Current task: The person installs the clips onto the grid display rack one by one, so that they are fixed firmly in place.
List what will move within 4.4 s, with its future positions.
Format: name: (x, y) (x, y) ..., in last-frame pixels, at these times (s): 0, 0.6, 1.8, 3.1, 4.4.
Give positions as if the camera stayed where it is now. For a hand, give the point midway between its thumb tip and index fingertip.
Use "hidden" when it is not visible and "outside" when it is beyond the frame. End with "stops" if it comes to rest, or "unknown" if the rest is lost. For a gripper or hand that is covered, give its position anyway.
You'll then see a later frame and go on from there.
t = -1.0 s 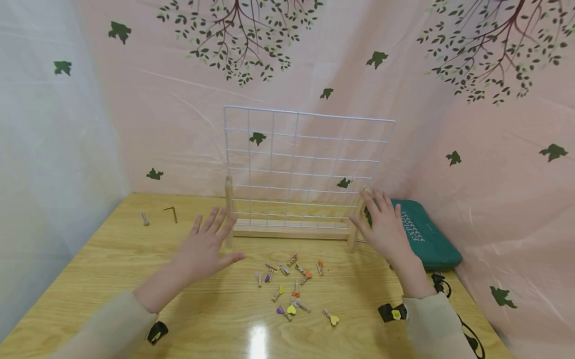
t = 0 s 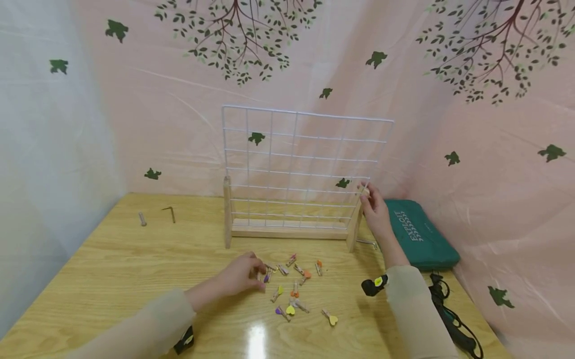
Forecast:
pale pink heart clip: (260, 279) (254, 258) (216, 173) (222, 173) (222, 173)
left hand: (267, 280) (258, 258) (211, 170) (257, 227) (268, 274)

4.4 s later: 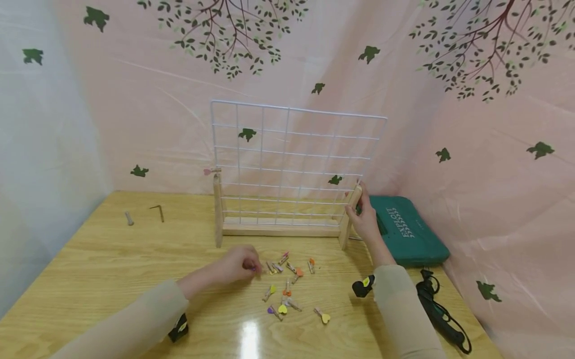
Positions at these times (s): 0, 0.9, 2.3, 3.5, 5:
purple heart clip: (259, 270) (235, 218) (210, 153) stops
yellow heart clip: (270, 292) (270, 292) (270, 292) (271, 288) (201, 145)
left hand: (260, 273) (233, 219) (207, 146) (277, 287) (196, 141)

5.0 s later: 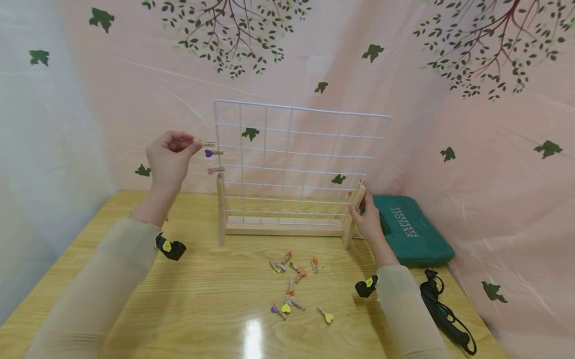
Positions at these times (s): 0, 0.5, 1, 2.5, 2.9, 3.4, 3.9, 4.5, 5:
yellow heart clip: (205, 145) (212, 134) stops
yellow heart clip: (273, 266) (273, 266) (273, 266) (273, 264) (252, 223) (213, 135) (203, 114) (209, 115) (210, 115)
left hand: (200, 141) (204, 131) (222, 151) (275, 265) (256, 223) (211, 138) (197, 107) (205, 111) (256, 208)

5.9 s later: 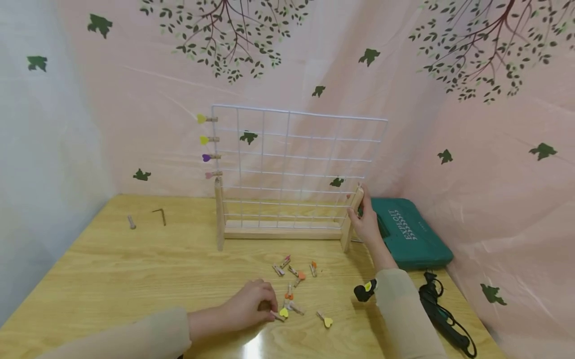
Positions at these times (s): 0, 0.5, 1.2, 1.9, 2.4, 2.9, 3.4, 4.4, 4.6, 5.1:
purple heart clip: (276, 315) (266, 279) (232, 173) (221, 99) (228, 103) stops
pale grey heart clip: (279, 270) (279, 270) (279, 270) (279, 270) (279, 270) (279, 270) (279, 270) (275, 264) (272, 248) (259, 154)
left hand: (277, 316) (267, 280) (232, 171) (226, 90) (233, 95) (256, 154) (283, 248) (279, 266) (278, 251) (267, 147)

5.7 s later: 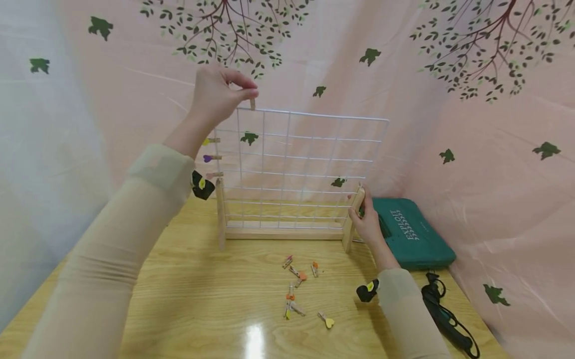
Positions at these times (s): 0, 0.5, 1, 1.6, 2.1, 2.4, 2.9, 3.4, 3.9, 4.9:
magenta heart clip: (287, 261) (287, 261) (287, 261) (287, 261) (285, 262) (285, 253) (280, 210) (277, 118) (279, 104) (280, 106)
left hand: (258, 90) (259, 94) (278, 163) (292, 248) (292, 260) (289, 251) (289, 206) (285, 109) (287, 93) (297, 194)

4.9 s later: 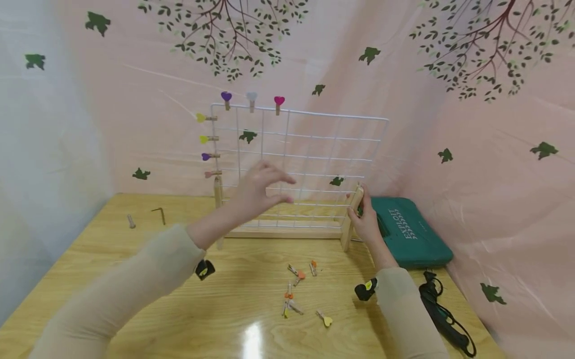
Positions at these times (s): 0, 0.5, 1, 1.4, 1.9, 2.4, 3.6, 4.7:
orange heart clip: (289, 292) (289, 292) (289, 295) (290, 285) (295, 194) (299, 103) stops
left hand: (296, 193) (293, 283) (293, 302) (293, 287) (304, 192) (307, 91) (274, 160) (217, 201)

